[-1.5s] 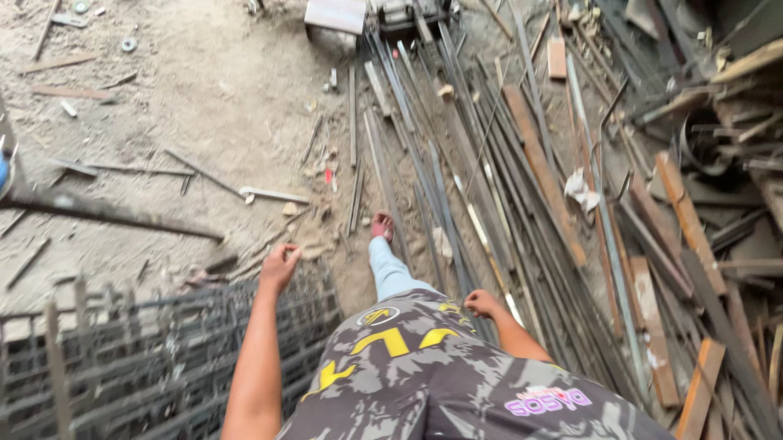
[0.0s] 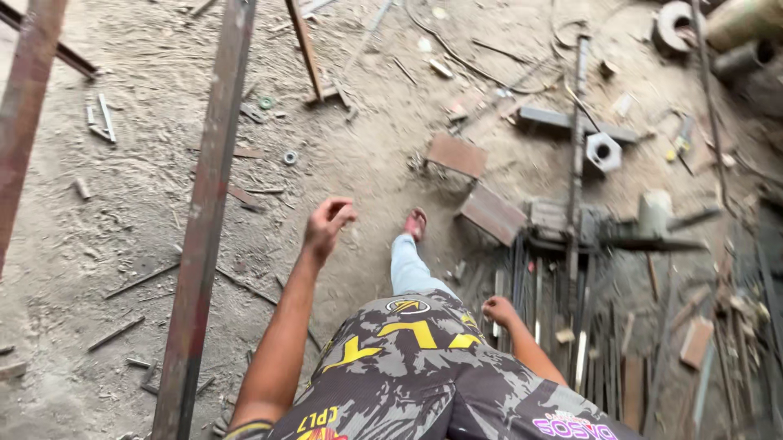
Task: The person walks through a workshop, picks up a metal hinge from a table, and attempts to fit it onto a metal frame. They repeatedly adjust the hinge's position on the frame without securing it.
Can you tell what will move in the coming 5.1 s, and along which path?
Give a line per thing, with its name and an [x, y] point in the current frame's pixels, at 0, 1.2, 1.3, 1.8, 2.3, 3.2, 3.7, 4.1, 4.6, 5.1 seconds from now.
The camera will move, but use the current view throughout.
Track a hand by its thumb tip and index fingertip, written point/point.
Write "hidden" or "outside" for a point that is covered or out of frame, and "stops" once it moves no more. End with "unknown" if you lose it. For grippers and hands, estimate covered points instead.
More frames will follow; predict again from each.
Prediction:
left hand: [347, 209]/[350, 203] outside outside outside outside outside outside outside outside outside
right hand: [474, 303]/[474, 305] outside outside outside outside outside outside outside outside outside

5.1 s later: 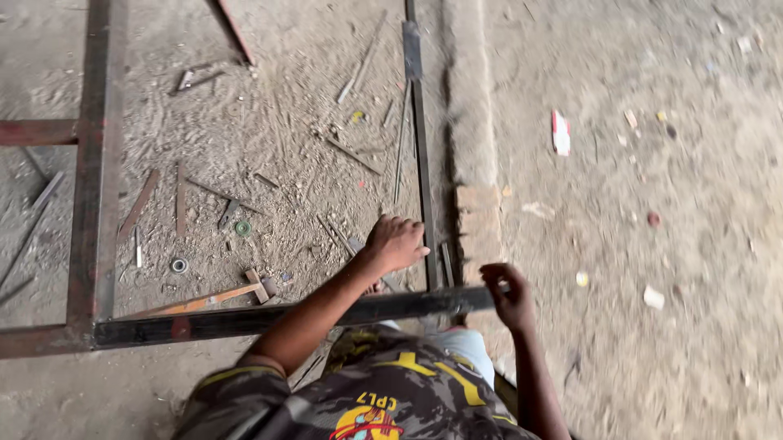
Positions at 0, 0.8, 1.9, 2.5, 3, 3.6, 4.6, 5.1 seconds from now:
left hand: [428, 251]/[411, 233] [484, 239]/[454, 244] outside outside outside outside outside outside
right hand: [489, 276]/[485, 270] [626, 230]/[620, 227] outside outside outside outside outside outside

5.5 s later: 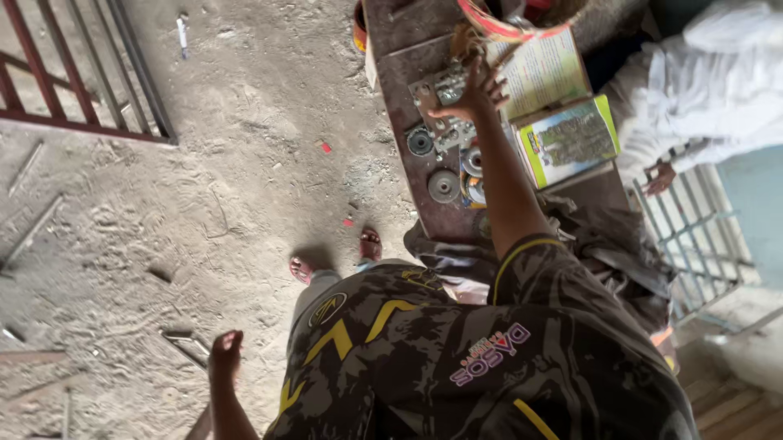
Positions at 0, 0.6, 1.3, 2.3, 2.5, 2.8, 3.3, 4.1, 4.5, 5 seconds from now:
metal hinge assembly with plates and bolts: [447, 108] [444, 118] [443, 128] [435, 145] [420, 156] [358, 195] [216, 306] outside outside outside
left hand: [245, 324]/[238, 325] [285, 359]/[280, 366] [280, 359]/[276, 362] [267, 315]/[262, 308] [306, 248]/[302, 239] [333, 198]/[352, 181] [220, 295]/[236, 261] outside outside outside
right hand: [435, 117]/[482, 58] [431, 117]/[477, 50] [434, 137]/[459, 58] [449, 154]/[434, 77] [452, 165]/[413, 92] [401, 205]/[320, 158] [268, 298]/[132, 323] outside outside outside

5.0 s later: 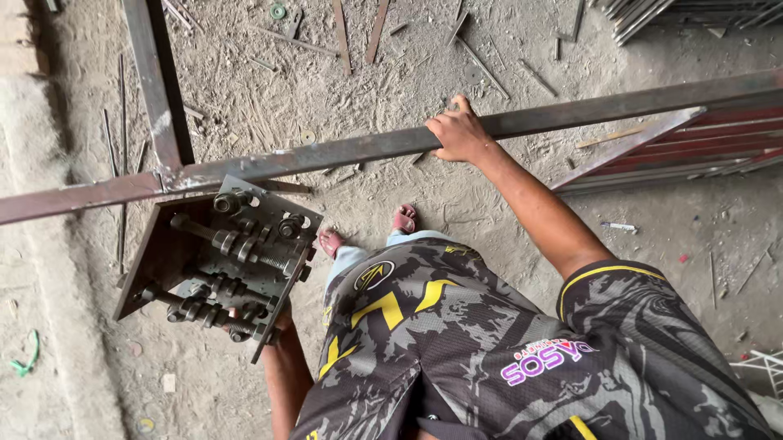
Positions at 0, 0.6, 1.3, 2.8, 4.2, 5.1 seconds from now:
metal hinge assembly with plates and bolts: [220, 266] [199, 224] [328, 156] outside hidden outside
left hand: [245, 303]/[240, 276] [220, 261]/[221, 234] [302, 175]/[326, 158] [660, 430]/[629, 425] [551, 279]/[547, 275] [406, 381]/[404, 356]
right hand: [433, 153]/[432, 128] [433, 151]/[425, 120] [419, 270]/[485, 190] outside outside [504, 252]/[494, 243]

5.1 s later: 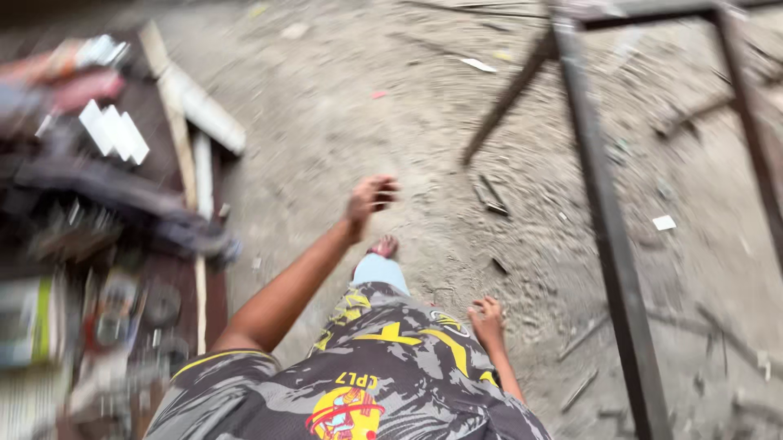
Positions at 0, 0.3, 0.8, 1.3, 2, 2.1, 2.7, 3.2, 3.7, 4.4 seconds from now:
left hand: [379, 177]/[396, 180] [261, 295]/[267, 303] [281, 259]/[281, 268] [353, 13]/[358, 18] outside outside outside outside outside outside
right hand: [465, 302]/[471, 293] [442, 263]/[443, 252] [403, 195]/[408, 190] [428, 39]/[436, 39] outside outside outside outside outside outside

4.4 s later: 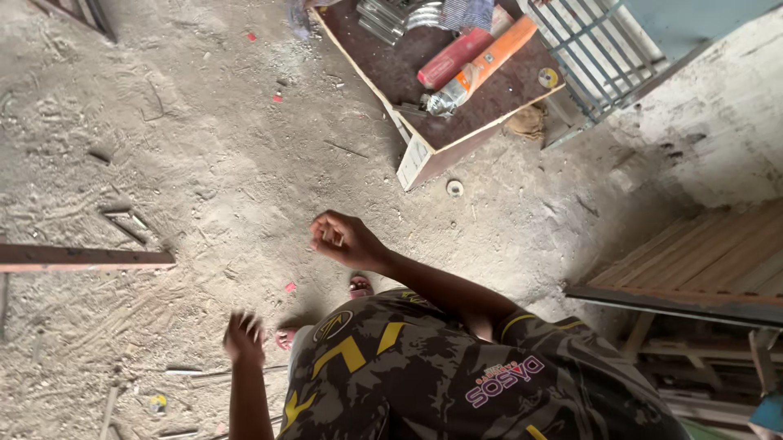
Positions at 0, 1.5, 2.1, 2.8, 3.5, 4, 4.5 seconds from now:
left hand: [234, 311]/[243, 309] [288, 334]/[287, 339] [297, 311]/[297, 322] [169, 278]/[131, 275] [238, 261]/[235, 249] [259, 273]/[237, 262] [278, 327]/[285, 329]
right hand: [310, 245]/[313, 234] [401, 263]/[408, 257] [384, 264]/[391, 257] [51, 184]/[62, 204] [167, 227]/[187, 213] [174, 245]/[193, 231] [371, 235]/[375, 238]

